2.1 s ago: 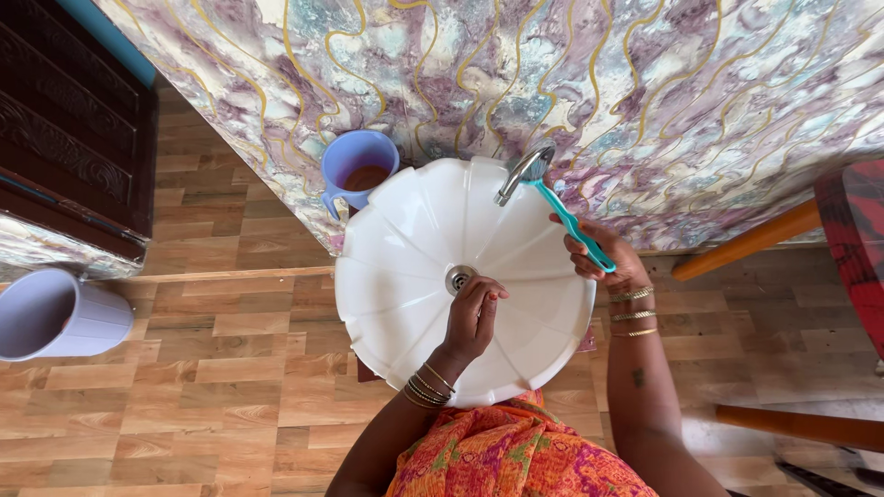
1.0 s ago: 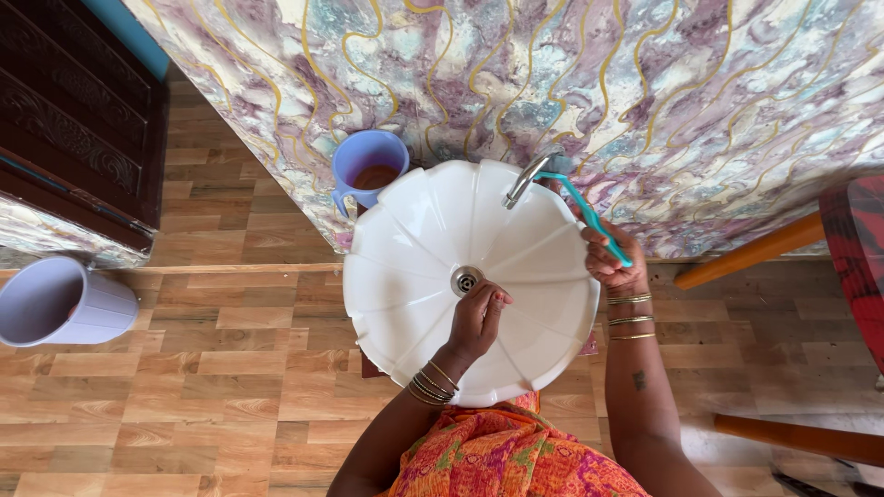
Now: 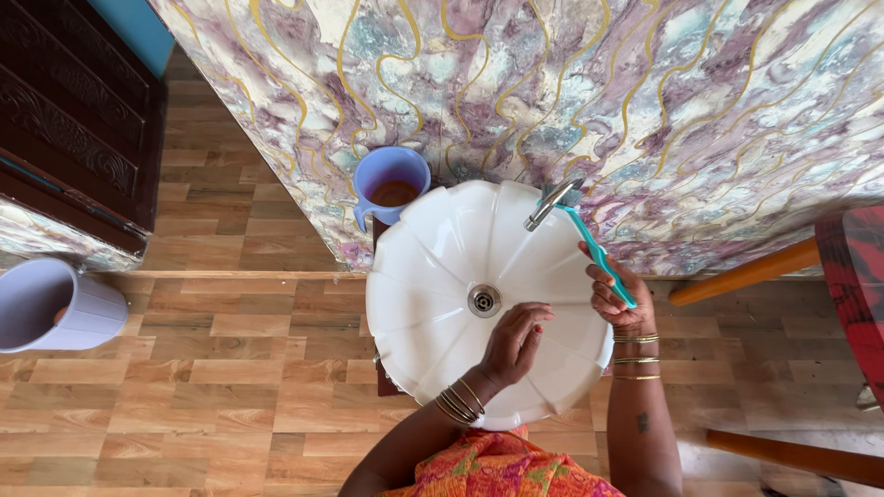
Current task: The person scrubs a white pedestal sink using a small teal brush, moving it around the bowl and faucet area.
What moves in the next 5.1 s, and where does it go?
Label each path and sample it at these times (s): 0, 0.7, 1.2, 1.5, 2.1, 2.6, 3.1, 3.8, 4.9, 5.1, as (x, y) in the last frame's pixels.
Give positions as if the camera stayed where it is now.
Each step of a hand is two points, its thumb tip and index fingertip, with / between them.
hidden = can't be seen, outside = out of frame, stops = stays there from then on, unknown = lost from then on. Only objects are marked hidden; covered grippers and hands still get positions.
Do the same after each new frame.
teal scrub brush: (591, 246) (600, 246) (595, 251) (608, 241) (596, 241) (590, 265) (581, 237) (561, 256) (525, 267) (546, 259)
left hand: (538, 326)/(548, 317) (538, 338)/(549, 332) (536, 336)/(548, 331) (536, 334)/(545, 332) (536, 336)/(549, 330) (534, 335)/(546, 324) (529, 337)/(543, 329) (525, 336)/(539, 334) (532, 335)/(542, 323) (532, 338)/(544, 326)
right hand: (613, 261)/(584, 248) (617, 255)/(589, 245) (611, 258)/(582, 248) (622, 256)/(598, 240) (609, 250)/(585, 238) (599, 275)/(578, 262) (597, 255)/(577, 248) (572, 282)/(566, 264) (542, 326)/(543, 288) (555, 309)/(558, 277)

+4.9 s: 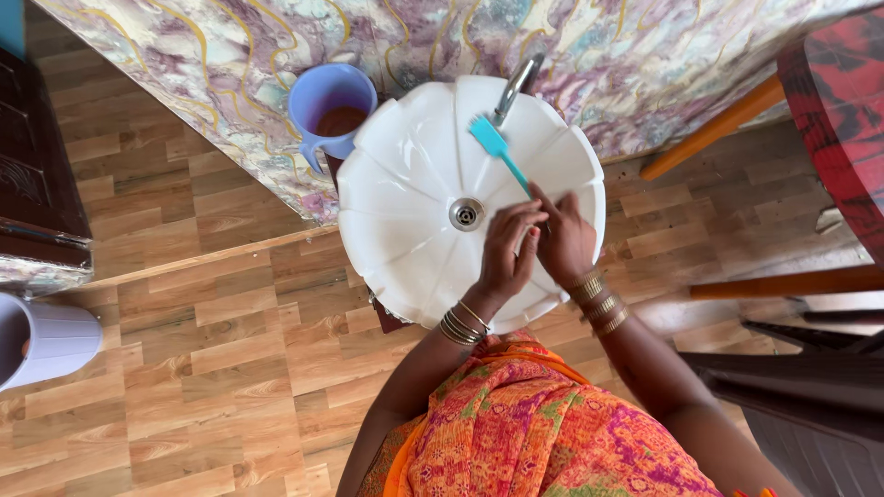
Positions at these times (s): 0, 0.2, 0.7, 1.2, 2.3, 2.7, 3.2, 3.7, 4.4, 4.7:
teal scrub brush: (510, 164) (529, 150) (527, 155) (526, 150) (532, 159) (516, 156) (522, 153) (499, 150) (527, 160) (505, 145)
left hand: (536, 228)/(542, 214) (536, 232)/(545, 216) (537, 232)/(545, 213) (538, 233)/(546, 212) (533, 230)/(542, 209) (533, 233)/(541, 210) (523, 225)/(520, 195) (552, 255)/(541, 212) (565, 278)/(565, 229) (551, 265)/(546, 220)
right hand: (540, 221)/(533, 181) (549, 200)/(546, 165) (550, 202)/(545, 168) (548, 198)/(545, 167) (554, 203)/(552, 172) (545, 202)/(539, 173) (548, 199)/(544, 170) (527, 190)/(519, 163) (550, 206)/(547, 176) (532, 189)/(527, 159)

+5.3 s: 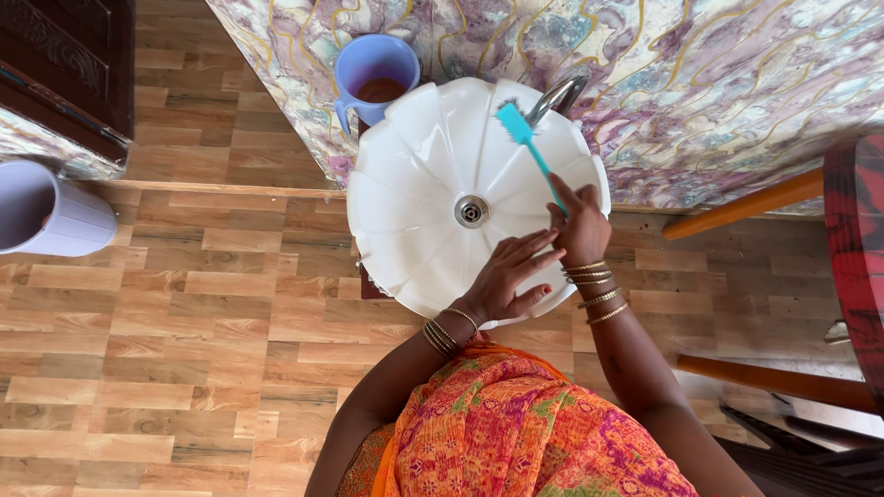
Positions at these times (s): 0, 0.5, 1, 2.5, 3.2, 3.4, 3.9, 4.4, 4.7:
teal scrub brush: (537, 156) (548, 165) (577, 157) (574, 177) (581, 135) (560, 153) (615, 104) (601, 129) (593, 143)
left hand: (548, 289)/(561, 249) (554, 302)/(572, 266) (558, 310)/(579, 280) (563, 325)/(584, 295) (559, 286)/(557, 226) (559, 283)/(559, 242) (565, 309)/(579, 262) (563, 303)/(570, 274) (563, 302)/(567, 275)
right hand: (552, 209)/(558, 178) (562, 217)/(567, 185) (574, 209)/(586, 178) (589, 204)/(589, 186) (568, 190)/(583, 157) (555, 204)/(566, 172) (603, 148)/(621, 125) (593, 178)/(607, 153) (608, 157)/(598, 148)

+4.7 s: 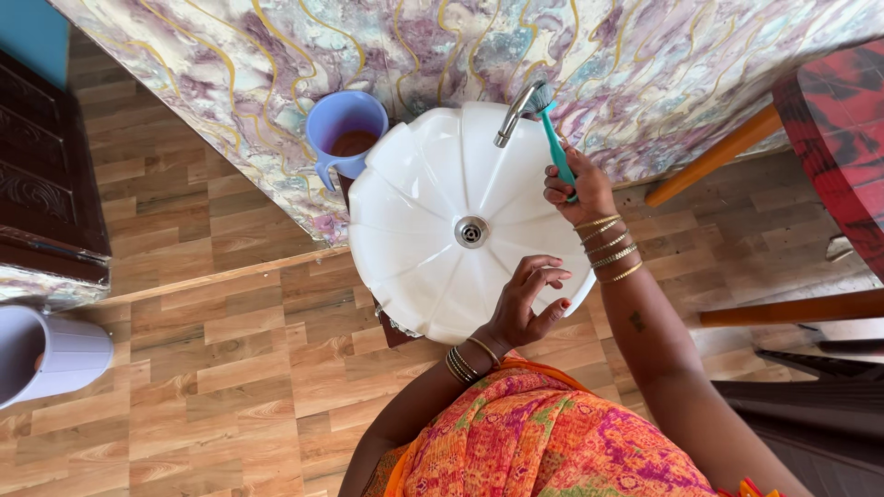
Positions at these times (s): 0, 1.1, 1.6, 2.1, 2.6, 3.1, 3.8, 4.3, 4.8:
teal scrub brush: (554, 142) (577, 88) (530, 134) (508, 165) (529, 125) (546, 139) (575, 89) (570, 145) (562, 142)
left hand: (569, 302)/(566, 275) (562, 300)/(563, 281) (557, 291)/(556, 279) (555, 292)/(556, 285) (558, 297)/(558, 292) (568, 298)/(557, 245) (561, 287)/(550, 258) (566, 296)/(562, 253) (567, 302)/(566, 260)
right hand: (571, 152)/(559, 146) (584, 136)/(587, 107) (547, 193)/(547, 160) (535, 215)/(529, 186) (548, 181)/(547, 149) (556, 190)/(562, 158) (575, 130)/(582, 110) (579, 178)/(572, 165) (582, 161)/(561, 155)

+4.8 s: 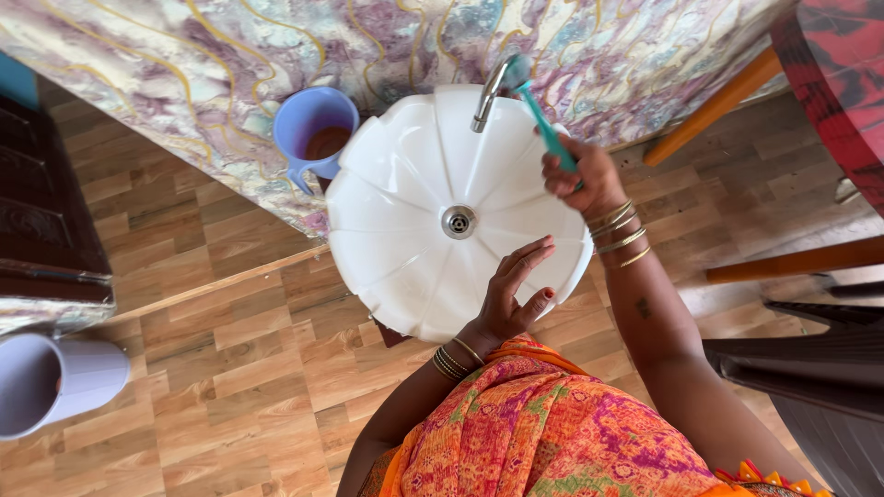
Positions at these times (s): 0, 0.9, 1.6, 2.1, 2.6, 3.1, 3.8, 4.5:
teal scrub brush: (540, 120) (537, 115) (552, 67) (498, 107) (491, 131) (510, 67) (493, 182) (497, 187)
left hand: (554, 291)/(551, 247) (547, 280)/(549, 263) (544, 281)/(545, 269) (546, 282)/(541, 241) (548, 285)/(537, 242) (551, 296)/(539, 241) (547, 292)/(540, 248) (550, 285)/(544, 275)
right hand: (563, 138)/(541, 134) (559, 132)/(536, 126) (561, 108)/(563, 73) (516, 154)/(512, 124) (515, 179)/(507, 150) (540, 109)/(534, 83) (522, 206)/(512, 188) (521, 221)/(512, 199)

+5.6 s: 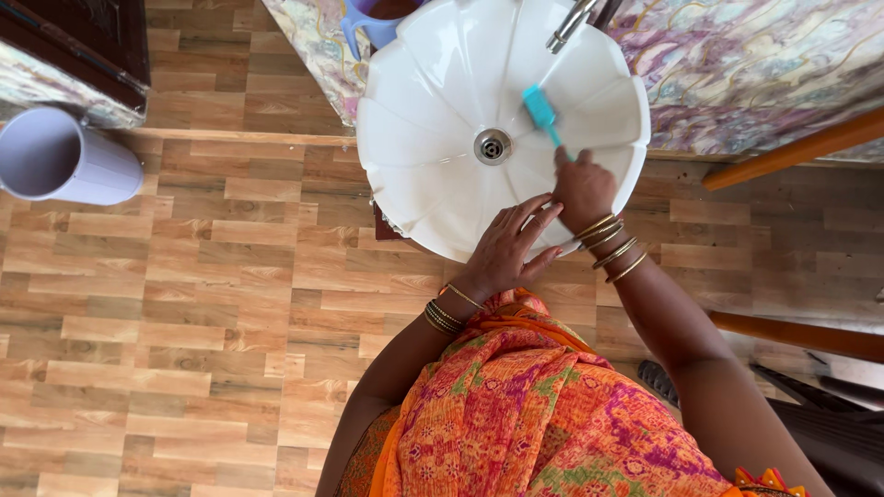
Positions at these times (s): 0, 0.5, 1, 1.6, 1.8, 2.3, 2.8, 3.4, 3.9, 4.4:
teal scrub brush: (552, 133) (539, 139) (517, 161) (549, 131) (529, 140) (554, 123) (511, 122) (524, 53) (531, 57) (542, 128)
left hand: (558, 250)/(557, 203) (557, 249)/(556, 200) (562, 258)/(571, 208) (550, 240)/(546, 187) (504, 182)/(473, 136) (485, 161)/(438, 119) (465, 142)/(425, 112) (468, 145)/(432, 118) (466, 144)/(437, 123) (461, 137)/(434, 119)
right hand: (558, 183)/(563, 148) (551, 184)/(554, 162) (535, 191)/(531, 174) (553, 175)/(559, 154) (544, 175)/(540, 163) (565, 163)/(565, 149) (525, 161)/(522, 143) (529, 96)/(528, 90) (537, 108)/(540, 76) (557, 170)/(551, 137)

